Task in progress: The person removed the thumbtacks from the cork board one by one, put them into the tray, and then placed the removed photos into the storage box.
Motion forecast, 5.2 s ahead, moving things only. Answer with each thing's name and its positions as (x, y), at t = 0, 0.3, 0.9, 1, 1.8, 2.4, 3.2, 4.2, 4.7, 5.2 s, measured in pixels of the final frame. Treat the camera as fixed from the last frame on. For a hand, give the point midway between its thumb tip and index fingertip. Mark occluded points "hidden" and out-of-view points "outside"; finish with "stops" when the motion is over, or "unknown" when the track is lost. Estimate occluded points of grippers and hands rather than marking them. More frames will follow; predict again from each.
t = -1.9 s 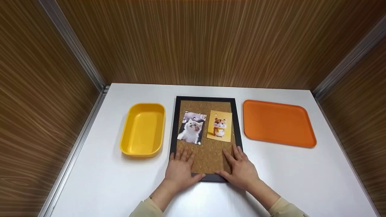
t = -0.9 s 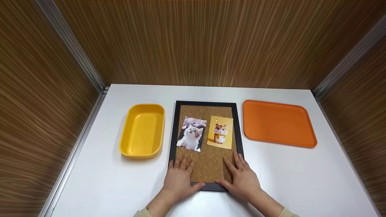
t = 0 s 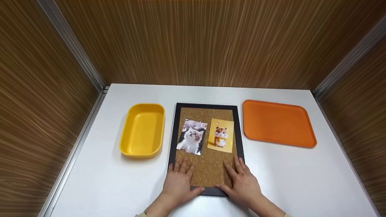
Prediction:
left hand: (201, 175) (202, 169) (215, 150) (216, 149) stops
right hand: (224, 171) (224, 171) (223, 172) (224, 172) (224, 172) (227, 168) (235, 131) (227, 115) (223, 115) (220, 119)

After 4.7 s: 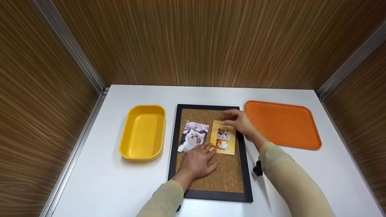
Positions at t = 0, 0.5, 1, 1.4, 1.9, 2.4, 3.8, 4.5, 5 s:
right hand: (225, 117) (222, 120) (222, 122) stops

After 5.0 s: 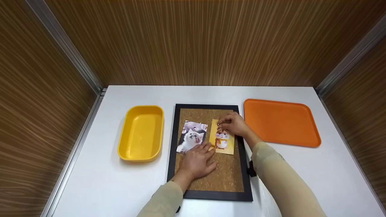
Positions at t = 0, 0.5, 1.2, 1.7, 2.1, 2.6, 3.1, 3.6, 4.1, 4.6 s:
small metal thumbtack: (218, 125) (218, 125) (219, 125) (219, 125) (219, 124) (219, 125) (220, 124) (221, 120) (223, 117) (226, 114)
right hand: (222, 123) (222, 123) (222, 123) (223, 123) (223, 123) (223, 123) (223, 121) (224, 118) (226, 115) (229, 112)

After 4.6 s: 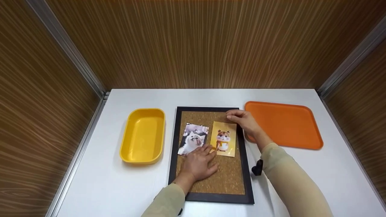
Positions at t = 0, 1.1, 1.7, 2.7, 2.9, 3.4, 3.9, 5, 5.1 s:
small metal thumbtack: (227, 116) (248, 114) (256, 115) (264, 119) (264, 120) (263, 121) (262, 123) (258, 127) (258, 127)
right hand: (230, 114) (251, 112) (260, 112) (268, 116) (268, 117) (266, 118) (265, 120) (261, 124) (261, 124)

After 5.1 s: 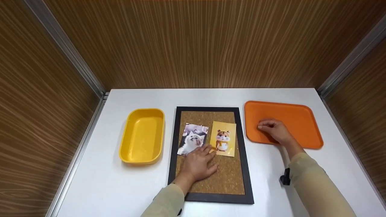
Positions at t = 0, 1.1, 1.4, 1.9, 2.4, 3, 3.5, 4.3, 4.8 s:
right hand: (261, 124) (263, 122) (265, 118) (265, 116) (254, 117) (244, 126) (240, 128) (237, 127) (235, 134)

